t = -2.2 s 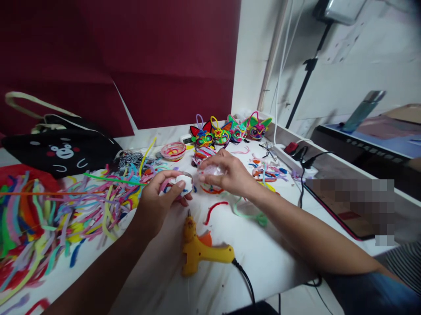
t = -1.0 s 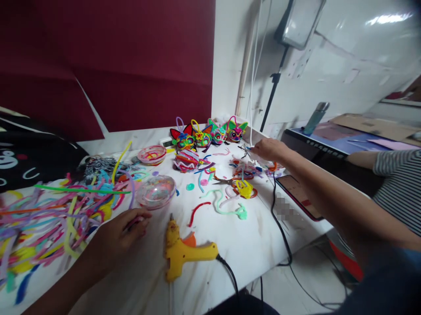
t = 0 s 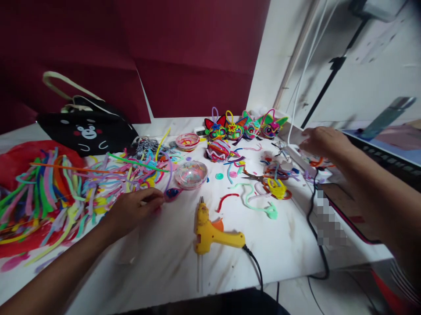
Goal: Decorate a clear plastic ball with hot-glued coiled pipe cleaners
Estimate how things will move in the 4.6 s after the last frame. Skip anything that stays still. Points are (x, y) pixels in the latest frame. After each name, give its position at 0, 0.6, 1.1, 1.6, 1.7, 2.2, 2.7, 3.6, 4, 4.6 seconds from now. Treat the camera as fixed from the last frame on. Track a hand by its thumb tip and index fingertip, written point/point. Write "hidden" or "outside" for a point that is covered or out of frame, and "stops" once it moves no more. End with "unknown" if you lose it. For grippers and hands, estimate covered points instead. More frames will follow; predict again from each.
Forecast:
clear plastic half-ball with orange pipe cleaner trim: (320, 156) (222, 162) (203, 171) (203, 176) (203, 176) (199, 174) (198, 177) (190, 174) (194, 172) (198, 176)
left hand: (165, 200)/(165, 200) (198, 170)/(200, 165) (188, 173)/(191, 174) (190, 176)/(192, 179) (190, 177)/(192, 178) (191, 178)/(193, 172) (188, 177)/(188, 178) (166, 174)/(170, 165) (171, 176)/(175, 170) (180, 173)/(182, 171)
right hand: (301, 146)/(301, 138) (231, 144)/(226, 137) (214, 166)/(210, 162) (217, 167)/(217, 175) (217, 167)/(219, 173) (213, 170)/(217, 170) (219, 171)/(218, 173) (221, 165)/(219, 169) (207, 175)/(218, 177) (211, 174)/(220, 174)

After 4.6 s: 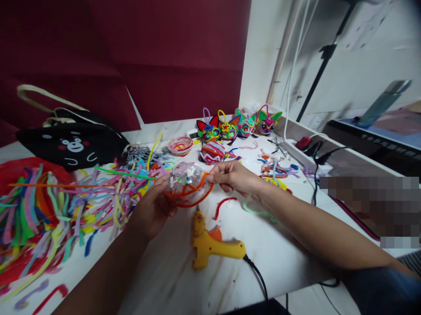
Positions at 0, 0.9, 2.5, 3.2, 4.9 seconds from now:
clear plastic half-ball with orange pipe cleaner trim: (189, 185) (187, 197) (176, 206) (182, 206) (175, 203)
right hand: (203, 182)/(213, 180) (194, 191)/(210, 191) (197, 190)/(200, 189) (189, 202)/(208, 206) (186, 202)/(200, 196)

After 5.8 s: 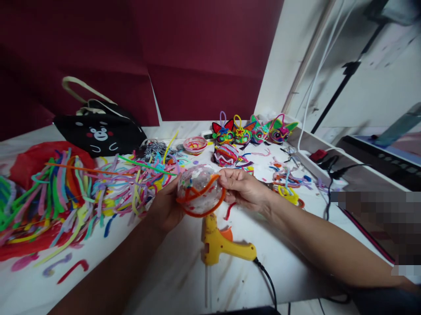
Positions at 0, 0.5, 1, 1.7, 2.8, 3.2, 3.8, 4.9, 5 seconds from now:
clear plastic half-ball with orange pipe cleaner trim: (201, 192) (210, 158) (205, 163) (196, 170) (208, 169) (207, 171) (208, 173) (211, 178) (211, 178)
clear plastic half-ball with pink, yellow and purple coils: (200, 178) (197, 180) (197, 182) (185, 181) (186, 175) (179, 175) (182, 177) stops
left hand: (185, 177)/(196, 172) (203, 193)/(187, 168) (205, 192)/(191, 168) (201, 187)/(176, 161) (192, 180)/(178, 162) (189, 182)/(176, 158) (194, 186)/(180, 158) (200, 204)/(169, 157) (201, 206)/(176, 157)
right hand: (220, 179)/(226, 185) (223, 152)/(225, 158) unknown

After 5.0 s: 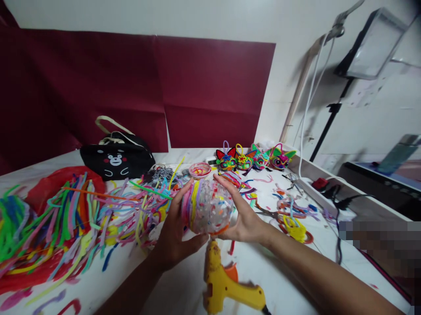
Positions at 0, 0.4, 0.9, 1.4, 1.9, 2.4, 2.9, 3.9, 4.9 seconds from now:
left hand: (208, 237)/(187, 186) (197, 227)/(184, 192) (202, 227)/(182, 182) (199, 234)/(190, 193) (200, 231)/(192, 186) (201, 226)/(185, 183) (207, 240)/(191, 187) (206, 238)/(193, 197) (209, 244)/(196, 190)
right hand: (212, 243)/(219, 179) (211, 245)/(220, 184) (213, 238)/(221, 179) (212, 248)/(217, 188) (213, 241)/(216, 192) (212, 239)/(218, 188) (216, 243)/(216, 184) (215, 240)/(215, 188) (216, 238)/(219, 185)

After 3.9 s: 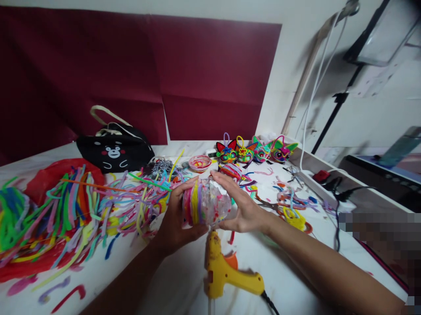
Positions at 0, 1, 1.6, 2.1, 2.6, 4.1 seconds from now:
left hand: (206, 228)/(192, 188) (209, 234)/(196, 181) (205, 228)/(195, 185) (207, 227)/(193, 182) (207, 223)/(189, 182) (207, 222)/(187, 177)

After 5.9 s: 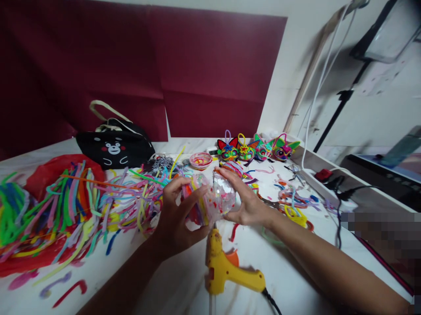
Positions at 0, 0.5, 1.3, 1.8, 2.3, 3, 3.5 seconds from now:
clear plastic half-ball with orange pipe cleaner trim: (224, 194) (223, 197) (224, 200) (224, 200) (220, 202) (217, 205) (215, 201)
left hand: (205, 215)/(207, 191) (206, 216)/(211, 200) (211, 224)/(205, 184) (212, 224)/(204, 183) (211, 221)/(200, 182) (204, 217)/(198, 183) (200, 203)/(197, 179)
right hand: (219, 220)/(221, 171) (219, 218)/(218, 176) (223, 231)/(215, 173) (223, 230)/(214, 175) (220, 231)/(211, 179) (215, 230)/(207, 186) (210, 229)/(208, 178)

